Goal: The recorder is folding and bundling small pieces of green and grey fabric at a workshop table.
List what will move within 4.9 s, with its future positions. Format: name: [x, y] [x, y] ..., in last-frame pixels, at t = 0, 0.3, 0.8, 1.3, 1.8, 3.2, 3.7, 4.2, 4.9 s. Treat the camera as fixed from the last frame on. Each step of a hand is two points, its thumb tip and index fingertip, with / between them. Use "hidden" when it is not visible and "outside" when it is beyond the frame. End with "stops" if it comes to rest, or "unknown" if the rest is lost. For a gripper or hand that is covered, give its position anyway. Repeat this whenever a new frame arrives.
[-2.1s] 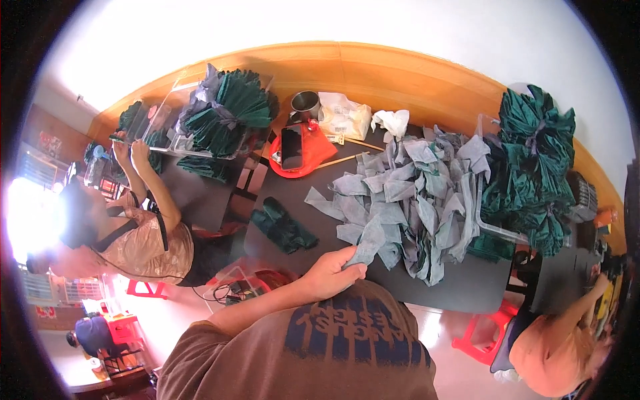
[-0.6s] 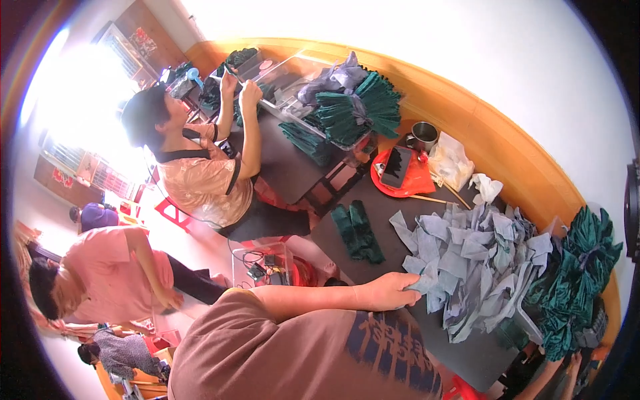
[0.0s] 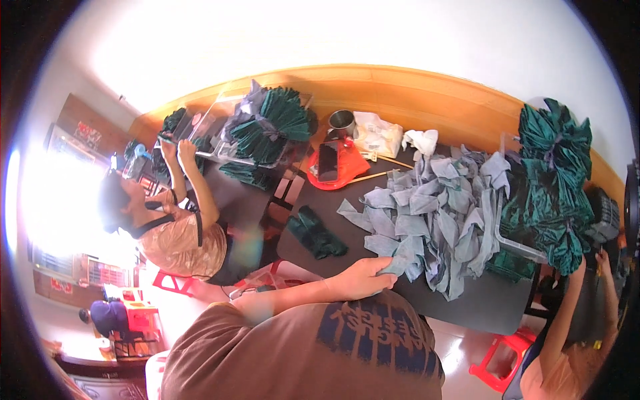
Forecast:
green velvet fabric strip with grey backing: [405, 257] [402, 258] [401, 248] [400, 242] [358, 245] [351, 265] [356, 279] [361, 283] [353, 268]
left hand: [394, 280]/[390, 279] [393, 281]/[388, 283] [390, 275]/[391, 274] [373, 288]/[385, 276] [351, 309]/[363, 284] [324, 263]/[373, 280] [362, 283]/[372, 287] [366, 288]/[377, 289] [354, 274]/[360, 263]
right hand: [448, 287]/[448, 286] [449, 304]/[447, 303] [444, 316]/[439, 317] [446, 328]/[439, 330] [353, 247]/[330, 248] [359, 257]/[343, 247] [372, 285]/[361, 253] [377, 277]/[377, 271] [367, 282]/[359, 272]

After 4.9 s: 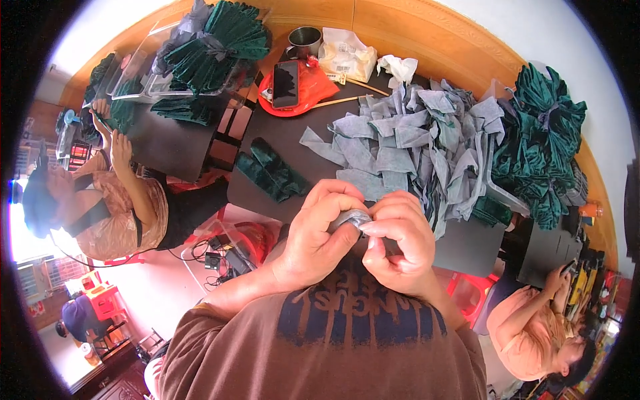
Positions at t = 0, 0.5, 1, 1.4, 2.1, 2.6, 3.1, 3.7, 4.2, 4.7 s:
green velvet fabric strip with grey backing: [353, 219] [358, 221] [354, 218] [377, 224] [362, 246] [372, 217] [391, 212] [397, 224] [408, 224] [412, 220]
left hand: [350, 225]/[362, 212] [350, 215]/[358, 199] [348, 218]/[362, 206] [352, 237]/[370, 215] [359, 226]/[369, 215] [344, 207]/[344, 200] [310, 192]/[320, 205] [351, 234]/[370, 222] [358, 231]/[390, 215] [370, 246]/[403, 222]
right hand: [373, 236]/[369, 228] [367, 238]/[376, 211] [368, 237]/[373, 218] [373, 228]/[389, 217] [374, 243]/[383, 215] [375, 226]/[389, 204] [441, 210]/[436, 197] [419, 206]/[409, 205] [429, 195]/[418, 192] [426, 213]/[394, 187]

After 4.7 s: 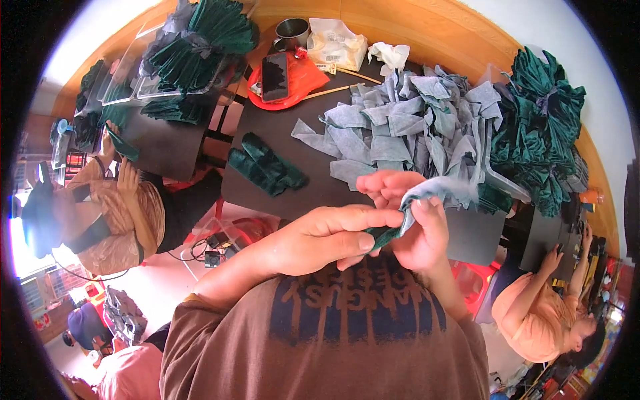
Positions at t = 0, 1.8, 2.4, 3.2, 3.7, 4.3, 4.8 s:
green velvet fabric strip with grey backing: [408, 212] [409, 185] [391, 203] [388, 212] [370, 233] [365, 230] [359, 234]
left hand: [364, 241]/[399, 215] [384, 220]/[390, 212] [379, 243]/[394, 231] [373, 252]/[388, 234] [370, 254]/[383, 243] [366, 251]/[371, 232] [360, 253]/[362, 238]
right hand: [422, 204]/[387, 178] [417, 181]/[355, 155] [392, 206]/[333, 180] [398, 218]/[363, 162] [390, 236]/[363, 206] [385, 227]/[384, 215] [380, 224]/[384, 223]

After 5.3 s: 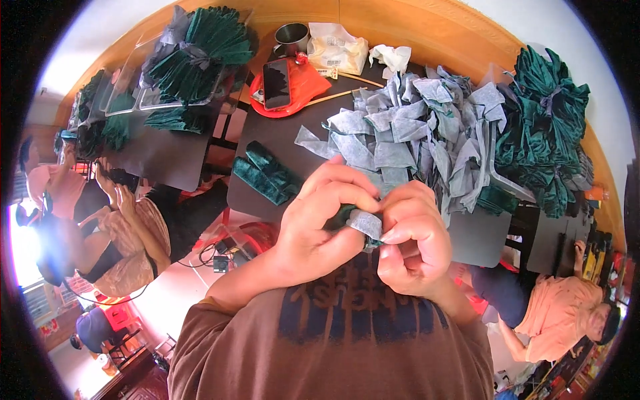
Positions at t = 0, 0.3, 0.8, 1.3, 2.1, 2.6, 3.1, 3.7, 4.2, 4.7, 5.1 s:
green velvet fabric strip with grey backing: [362, 224] [370, 228] [368, 220] [385, 228] [373, 237] [370, 236] [377, 212] [379, 207] [377, 230] [364, 230] [284, 182]
left hand: [355, 229]/[371, 211] [369, 224]/[372, 208] [357, 221]/[367, 198] [362, 235]/[378, 209] [365, 228]/[379, 211] [358, 209]/[365, 201] [359, 211]/[370, 183] [360, 206]/[354, 192] [311, 196]/[311, 206] [359, 232]/[379, 199] [263, 169]/[276, 148]
right hand: [384, 239]/[395, 233] [385, 242]/[397, 235] [380, 235]/[391, 223] [383, 227]/[394, 211] [373, 231]/[385, 225] [369, 258]/[378, 237] [376, 232]/[388, 204] [366, 227]/[360, 195] [446, 206]/[436, 246] [384, 220]/[382, 234] [314, 206]/[320, 205]

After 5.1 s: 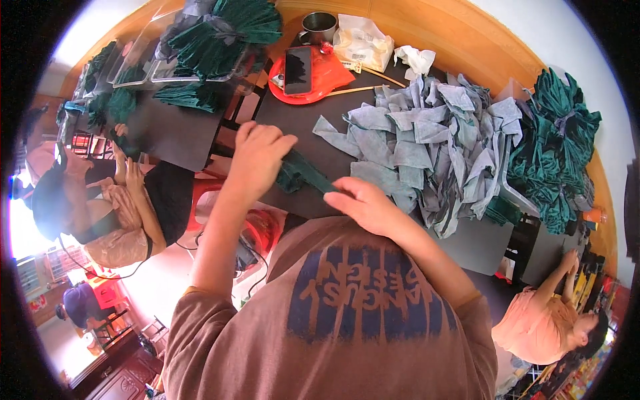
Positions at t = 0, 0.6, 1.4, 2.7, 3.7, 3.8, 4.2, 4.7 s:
green velvet fabric strip with grey backing: [305, 171] [300, 158] stops
green velvet fabric strip with grey backing: [335, 137] [336, 139] [428, 206] [443, 211] [447, 217] [433, 200] [428, 195] [415, 222]
left hand: [277, 156]/[293, 136] [319, 159]/[320, 143] [383, 224]/[383, 213] [384, 223]/[409, 209] [397, 230]/[391, 224] [396, 224]/[391, 219] [392, 226]/[393, 213] [394, 217]/[394, 225]
right hand: [328, 199]/[332, 198] [392, 218]/[387, 213] [424, 206]/[396, 203] [418, 226]/[408, 213] [418, 232]/[415, 214] [422, 226]/[423, 213] [409, 223]/[411, 224] [409, 231]/[410, 230]

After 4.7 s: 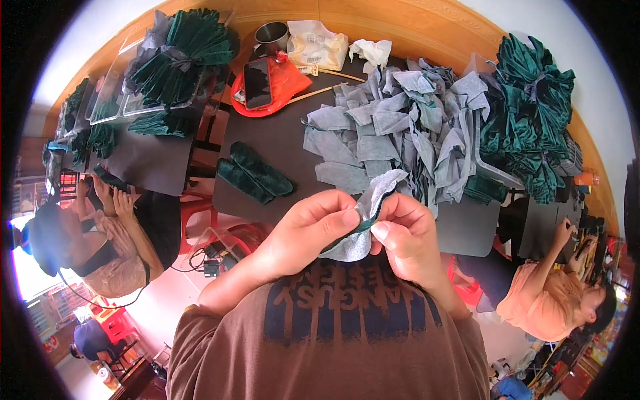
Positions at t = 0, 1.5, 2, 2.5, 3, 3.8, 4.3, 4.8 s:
green velvet fabric strip with grey backing: [366, 215] [370, 213] [385, 197] [372, 215] [359, 207] [360, 223] [353, 214] [365, 212]
left hand: [354, 213]/[357, 221] [355, 225]/[353, 222] [356, 231]/[351, 220] [349, 237]/[350, 230] [353, 226]/[356, 215] [350, 229]/[353, 215] [327, 230]/[334, 214] [333, 221]/[340, 207]
right hand: [373, 225]/[374, 224] [376, 224]/[380, 219] [392, 212]/[398, 210] [389, 216]/[393, 213] [363, 235]/[374, 226] [369, 235]/[373, 233] [375, 209]/[356, 201] [368, 236]/[375, 228]

